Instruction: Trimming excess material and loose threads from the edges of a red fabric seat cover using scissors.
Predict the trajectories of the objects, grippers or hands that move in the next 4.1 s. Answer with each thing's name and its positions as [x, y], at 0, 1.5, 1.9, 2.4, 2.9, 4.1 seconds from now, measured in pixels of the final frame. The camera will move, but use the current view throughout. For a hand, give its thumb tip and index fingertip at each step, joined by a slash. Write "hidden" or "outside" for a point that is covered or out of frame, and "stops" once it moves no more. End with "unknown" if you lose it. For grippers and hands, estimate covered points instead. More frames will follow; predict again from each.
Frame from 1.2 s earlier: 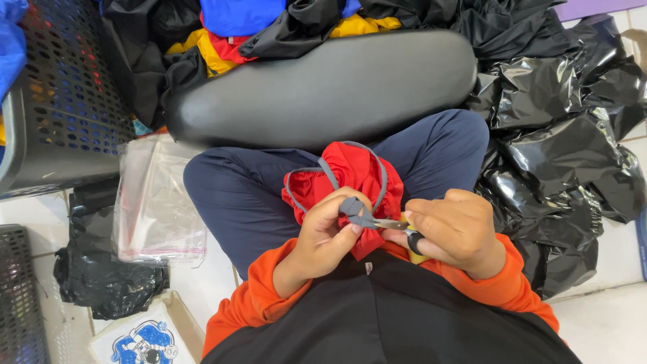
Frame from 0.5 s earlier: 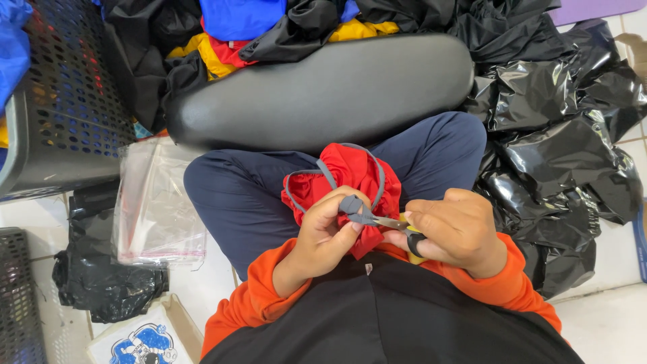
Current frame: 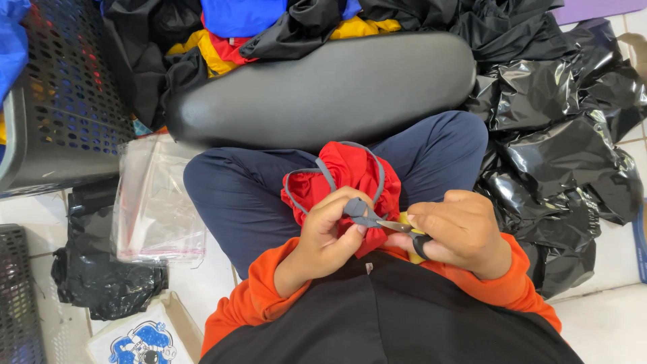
black-handled scissors: [408, 232] [413, 229] [410, 228] [408, 221] [419, 219] [399, 231]
left hand: [368, 220]/[369, 225] [364, 210]/[365, 214] [358, 207]/[362, 215] [355, 205]/[361, 211] [354, 204]/[362, 210] [351, 212]/[355, 216]
right hand: [398, 235]/[411, 220] [394, 233]/[418, 221] [393, 232]/[415, 219] [412, 235]/[411, 217] [400, 221]/[423, 212] [374, 232]/[394, 222]

